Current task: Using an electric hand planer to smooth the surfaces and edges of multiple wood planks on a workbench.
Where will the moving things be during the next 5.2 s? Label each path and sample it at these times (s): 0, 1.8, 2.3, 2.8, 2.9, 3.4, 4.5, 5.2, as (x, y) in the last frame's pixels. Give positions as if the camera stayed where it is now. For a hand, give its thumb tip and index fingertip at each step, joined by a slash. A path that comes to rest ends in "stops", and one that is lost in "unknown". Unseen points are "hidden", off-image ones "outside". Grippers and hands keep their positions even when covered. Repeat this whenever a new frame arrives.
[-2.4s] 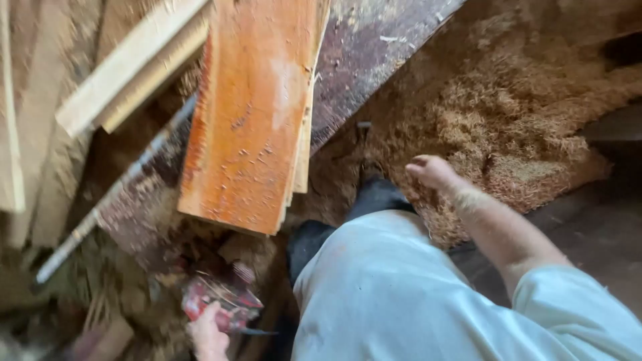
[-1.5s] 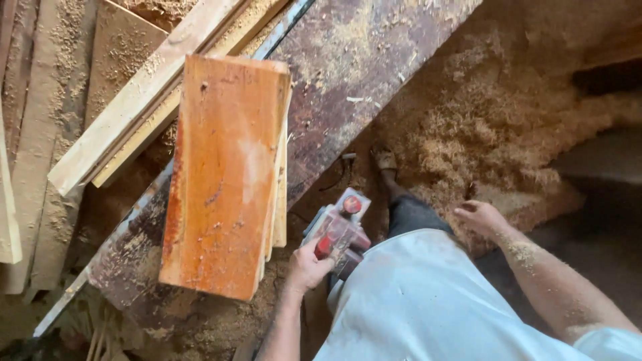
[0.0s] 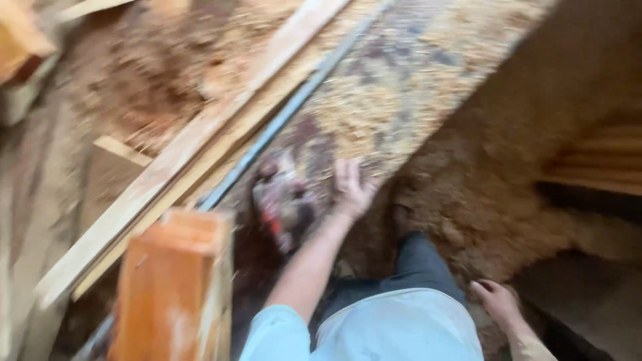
orange wood plank: (166, 301) (166, 301) (182, 285) (199, 269) (208, 242) (392, 122) (474, 78) (463, 88)
left hand: (375, 178)/(360, 159) (149, 345)/outside unknown
right hand: (471, 284)/(476, 284) (337, 230)/(334, 216) (218, 331)/(231, 315) (205, 272)/(220, 269) (224, 258)/(233, 253) (398, 172)/(416, 158) (397, 159)/(444, 126) (401, 151)/(450, 117)

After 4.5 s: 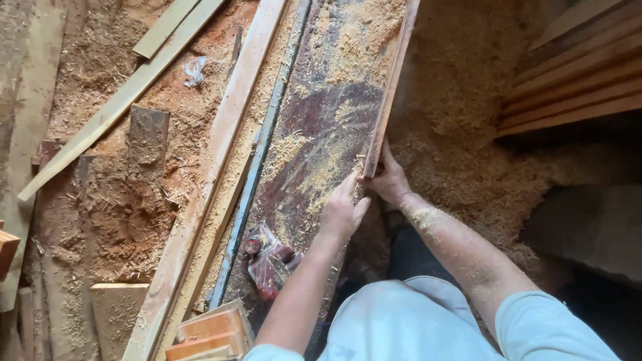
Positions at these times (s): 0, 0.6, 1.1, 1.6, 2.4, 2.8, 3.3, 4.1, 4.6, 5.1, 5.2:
red electric hand planer: (269, 261) (277, 265) (303, 210) (371, 181) (394, 111) (419, 18) outside (380, 166) (380, 162) outside outside
orange wood plank: (393, 80) (388, 92) (391, 91) (399, 80) (413, 55) (396, 81) (390, 81) (405, 57) (403, 58) (392, 90) (392, 88)
left hand: (366, 196)/(354, 171) (250, 286)/(285, 285) (268, 219)/(296, 235) (346, 196)/(358, 212) (379, 108)/(383, 131) outside/(414, 22) outside (364, 179)/(372, 194) (363, 177)/(372, 191) outside outside
right hand: (360, 180)/(386, 133) (360, 172)/(386, 125) (361, 169)/(388, 123) (367, 167)/(389, 124) (372, 137)/(371, 133) (362, 172)/(388, 128) (361, 178)/(382, 134) (373, 163)/(383, 130) (363, 168)/(383, 130) (369, 166)/(388, 124) (369, 166)/(387, 127)

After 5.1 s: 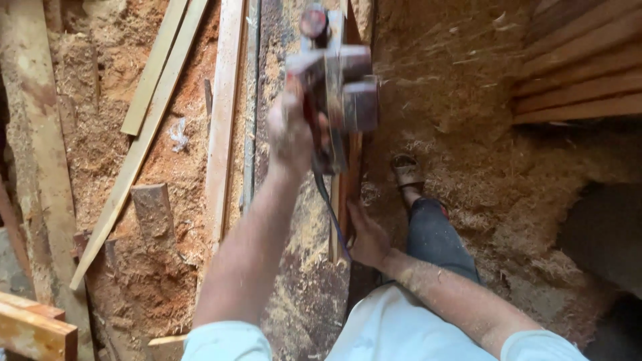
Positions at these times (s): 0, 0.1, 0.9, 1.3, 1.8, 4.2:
red electric hand planer: (331, 85) (335, 49) (265, 292) (280, 306) (269, 302) (278, 310)
orange wood plank: (349, 155) (350, 152) (344, 131) (341, 133) (295, 124) (193, 149)
left hand: (291, 81)/(315, 104) (291, 30)/(318, 60) (248, 304)/(264, 304) (268, 329)/(280, 327) (263, 333)/(269, 328) unknown
right hand: (340, 243)/(348, 198) (341, 242)/(350, 198) (342, 238)/(327, 214) (354, 207)/(380, 196) (311, 178)/(323, 172) outside/(324, 349)

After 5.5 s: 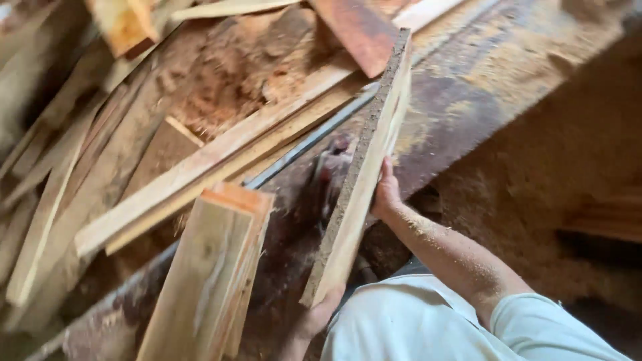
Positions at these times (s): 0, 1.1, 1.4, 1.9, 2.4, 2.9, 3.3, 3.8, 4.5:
red electric hand planer: (334, 172) (336, 174) (357, 166) (437, 179) (449, 169) (518, 75) (567, 12) (528, 57) (399, 196)
greenish-tan wood plank: (361, 170) (462, 126) (456, 131) (460, 120) (453, 116) (465, 89) (429, 140) (439, 138) (452, 116)
left hand: (343, 290)/(324, 269) (338, 190)/(326, 184) (368, 173)/(362, 173) (439, 207)/(432, 200) (457, 190)/(451, 186) (543, 77)/(536, 75) outside (548, 55)/(538, 54) (403, 216)/(399, 213)
right hand: (387, 158)/(366, 167) (424, 170)/(464, 148) (421, 173)/(463, 149) (467, 157)/(472, 137) (461, 163)/(426, 149) (435, 160)/(453, 139) (446, 165)/(472, 144) (463, 147)/(464, 130) (431, 173)/(463, 147)

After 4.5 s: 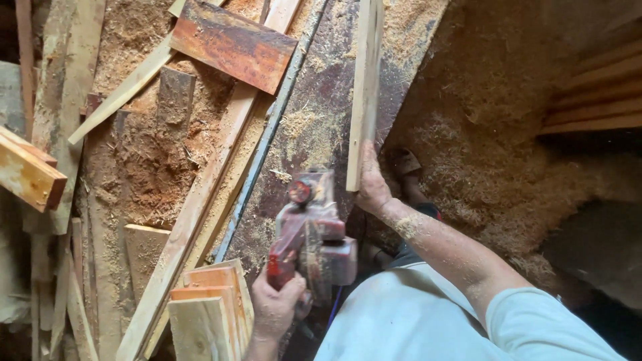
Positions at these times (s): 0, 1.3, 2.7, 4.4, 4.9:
red electric hand planer: (312, 241) (267, 237) (283, 241) (271, 245) (271, 245)
greenish-tan wood plank: (364, 90) (380, 48) (204, 51) (220, 64) (220, 64)
pale yellow wood plank: (201, 331) (201, 331) (201, 331) (218, 335) (322, 157)
left hand: (306, 280)/(302, 278) (270, 266)/(270, 260) (285, 271)/(276, 270) outside (315, 255)/(304, 249)
right hand: (348, 183)/(361, 147) (383, 114)/(381, 80) (241, 82)/(247, 87) (216, 344)/(217, 340) (323, 172)/(318, 178)

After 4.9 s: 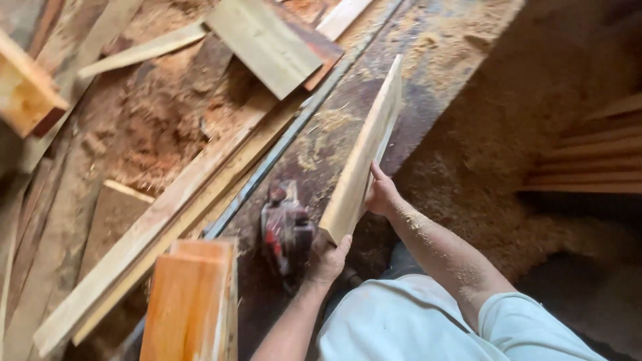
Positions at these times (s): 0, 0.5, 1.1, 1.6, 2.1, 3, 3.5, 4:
red electric hand planer: (286, 229) (286, 229) (289, 216) (366, 209) (380, 207) (465, 22) (450, 61) (382, 210)
pale yellow wood plank: (363, 150) (416, 108) (405, 133) (402, 128) (403, 122) (393, 141) (390, 146) (417, 110)
left hand: (346, 235)/(335, 228) (366, 214)/(363, 192) (294, 235)/(287, 233) (358, 250)/(351, 238) (373, 243)/(367, 238) (467, 16)/(465, 16) (449, 68)/(442, 67) (374, 248)/(369, 247)
right hand: (369, 160)/(358, 167) (361, 199)/(401, 164) (361, 199)/(396, 164) (364, 196)/(392, 167) (380, 186)/(387, 172) (369, 198)/(400, 167) (387, 177)/(387, 161) (409, 168)/(387, 172)

